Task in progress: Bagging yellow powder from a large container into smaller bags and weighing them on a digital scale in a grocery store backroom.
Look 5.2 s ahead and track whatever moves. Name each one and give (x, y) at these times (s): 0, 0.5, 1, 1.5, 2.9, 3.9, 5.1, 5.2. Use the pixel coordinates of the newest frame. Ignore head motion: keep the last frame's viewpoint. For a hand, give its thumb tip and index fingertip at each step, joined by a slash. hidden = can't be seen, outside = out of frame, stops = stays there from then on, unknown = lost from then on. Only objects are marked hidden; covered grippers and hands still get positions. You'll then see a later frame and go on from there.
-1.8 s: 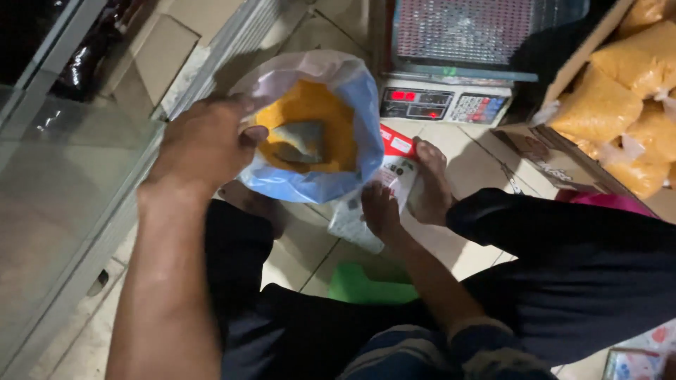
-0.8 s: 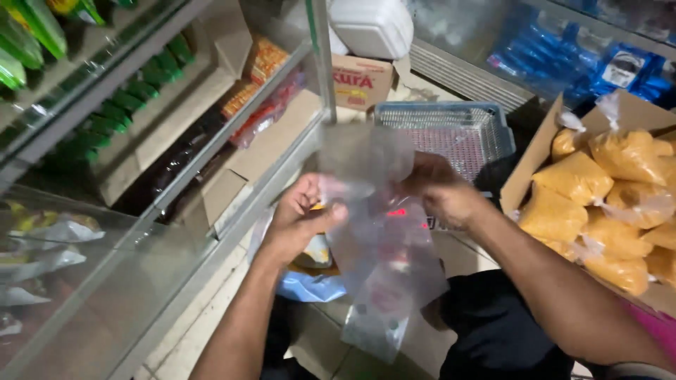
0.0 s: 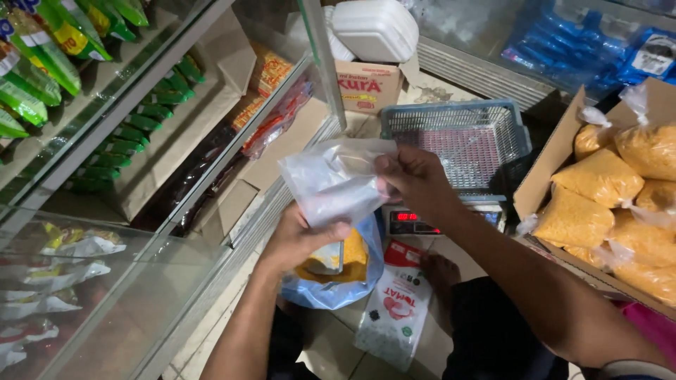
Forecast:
small clear plastic bag: (336, 182) (364, 235) (375, 244) (366, 180) (332, 188) (333, 182) (295, 172) (302, 172)
left hand: (348, 235)/(341, 216) (321, 200)/(323, 176) (322, 196)/(331, 204) (294, 191)/(333, 177) (321, 201)/(296, 159) (285, 172)/(295, 183) (283, 187)/(268, 172) (300, 191)/(281, 169)
right hand: (378, 162)/(377, 171) (373, 187)/(382, 193) (369, 192)/(378, 206) (410, 137)/(408, 157) (342, 190)/(340, 190) (352, 178)/(342, 176) (358, 200)/(359, 211) (343, 195)/(325, 177)

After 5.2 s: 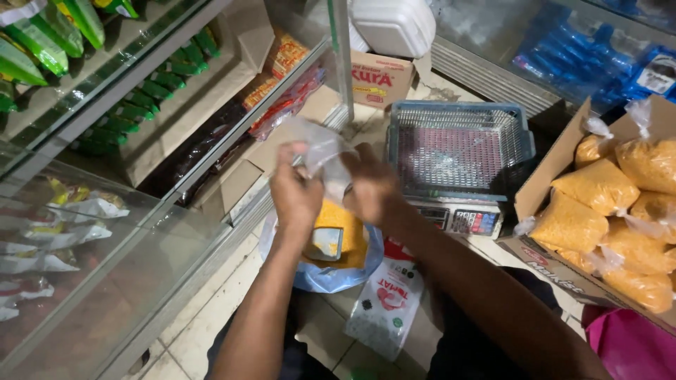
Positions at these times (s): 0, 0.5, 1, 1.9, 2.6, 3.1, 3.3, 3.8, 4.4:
small clear plastic bag: (320, 156) (316, 171) (311, 184) (262, 176) (239, 182) (241, 185) (255, 192) (298, 219) (323, 233)
metal scoop: (326, 243) (326, 243) (326, 243) (325, 225) (349, 232) (336, 236) (334, 232) (345, 225) (352, 212)
left hand: (316, 175)/(301, 152) (306, 172)/(299, 162) (285, 174)/(296, 153) (226, 170)/(231, 153) (210, 169)/(208, 177) (213, 171)/(209, 181) (229, 174)/(225, 181) (281, 194)/(278, 202) (315, 199)/(315, 212)
right hand: (358, 183)/(343, 164) (339, 209)/(342, 208) (340, 177)/(333, 159) (335, 217)/(340, 208) (358, 230)/(358, 219) (331, 245)/(328, 228) (340, 232)/(339, 225) (366, 225)/(368, 224) (365, 209)/(370, 209)

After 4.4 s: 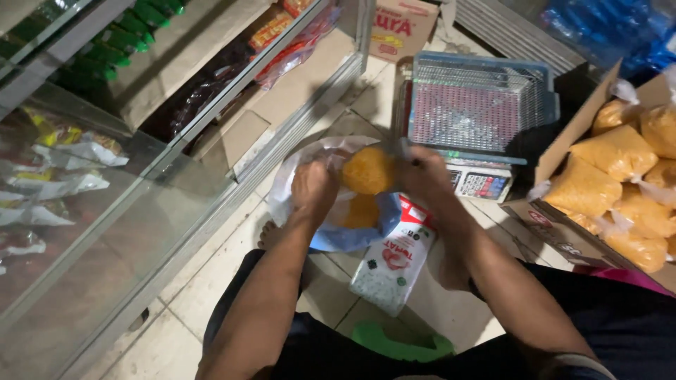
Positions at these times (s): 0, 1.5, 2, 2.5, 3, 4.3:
small clear plastic bag: (338, 190) (303, 146) (305, 149) (317, 157) (329, 167) (324, 179)
metal scoop: (374, 169) (358, 177) (359, 182) (362, 190) (370, 185) (388, 168)
left hand: (333, 154)/(329, 168) (268, 122)/(276, 126) (274, 121)/(283, 129) (295, 129)/(299, 128) (307, 140)/(311, 145) (297, 152)/(301, 168)
right hand: (387, 166)/(393, 166) (371, 174)/(373, 177) (355, 199)/(357, 183) (359, 196)/(365, 198) (380, 196)/(386, 191) (401, 179)/(408, 181)

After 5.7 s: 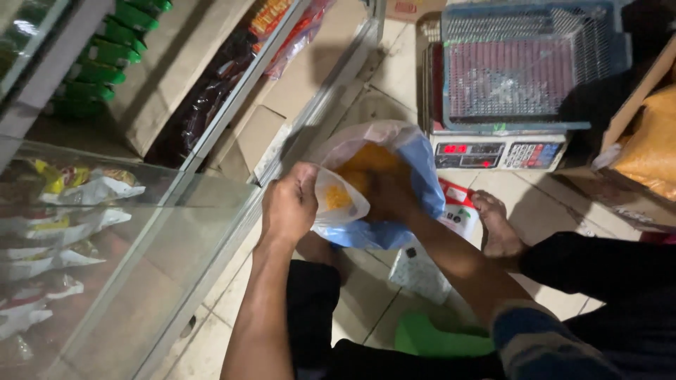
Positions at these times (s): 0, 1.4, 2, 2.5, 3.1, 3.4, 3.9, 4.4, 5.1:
small clear plastic bag: (336, 197) (350, 198) (329, 179) (333, 181) (331, 177) (327, 176) (331, 179) (339, 195) (348, 207)
metal scoop: hidden (349, 178) (383, 165) (381, 162) (380, 167) (380, 170) (378, 174) (377, 182) (375, 181)
left hand: (310, 175)/(318, 179) (329, 174)/(327, 173) (295, 159)/(305, 169) (299, 166)/(306, 167) (293, 159)/(299, 161) (290, 160)/(299, 158) (301, 162)/(308, 164) (313, 174)/(320, 171) (335, 175)/(335, 175)
right hand: (356, 216)/(362, 177) (362, 195)/(364, 179) (394, 167)/(395, 155) (353, 197)/(358, 173) (363, 172)/(371, 175) (355, 197)/(357, 164) (359, 190)/(370, 166) (388, 195)/(390, 186) (401, 191)/(397, 178)

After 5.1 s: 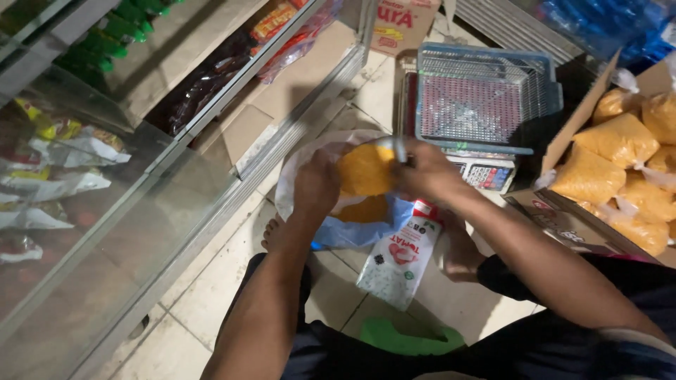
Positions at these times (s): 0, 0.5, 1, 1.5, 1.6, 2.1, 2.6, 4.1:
small clear plastic bag: (343, 192) (335, 171) (324, 157) (322, 154) (322, 151) (324, 162) (328, 179) (325, 185)
metal scoop: (372, 167) (360, 137) (368, 168) (357, 179) (357, 177) (361, 181) (364, 185) (326, 148)
left hand: (335, 161)/(334, 162) (308, 145)/(313, 159) (284, 137)/(292, 140) (286, 134)/(294, 138) (288, 134)/(296, 137) (292, 141)/(300, 144) (308, 153)/(313, 158) (301, 146)/(313, 162)
right hand: (395, 176)/(391, 166) (385, 156)/(361, 137) (363, 182)/(361, 173) (349, 168)/(354, 148) (332, 191)/(342, 144) (346, 197)/(350, 181) (372, 191)/(377, 195) (340, 158)/(339, 142)

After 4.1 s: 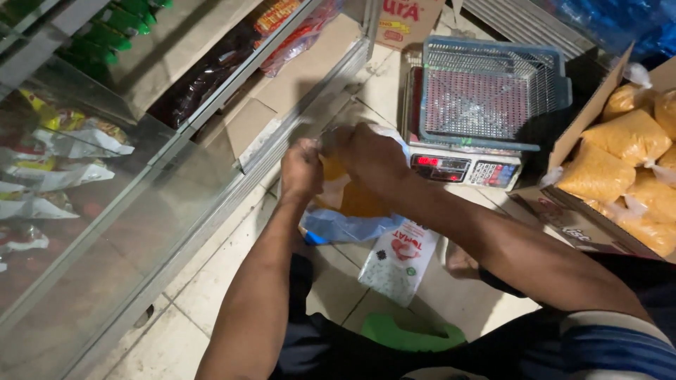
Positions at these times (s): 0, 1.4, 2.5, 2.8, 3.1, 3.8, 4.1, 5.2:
small clear plastic bag: (332, 179) (333, 172) (482, 103) (505, 115) (511, 133) (501, 134) (498, 119) (498, 119)
metal scoop: (334, 142) hidden (386, 203) (386, 203) (386, 203) (386, 203) (386, 203) (357, 206)
left hand: (309, 141)/(321, 157) (315, 153)/(314, 157) (459, 68)/(453, 72) (495, 83)/(489, 88) (497, 115)/(494, 111) (492, 145)/(499, 116) (419, 155)/(421, 131) (340, 167)/(336, 151)
right hand: (347, 153)/(347, 138) (344, 191)/(349, 175) (555, 94)/(538, 83) (560, 115)/(561, 111) (541, 143)/(550, 144) (527, 128)/(530, 127) (539, 118)/(538, 108) (349, 210)/(356, 199)

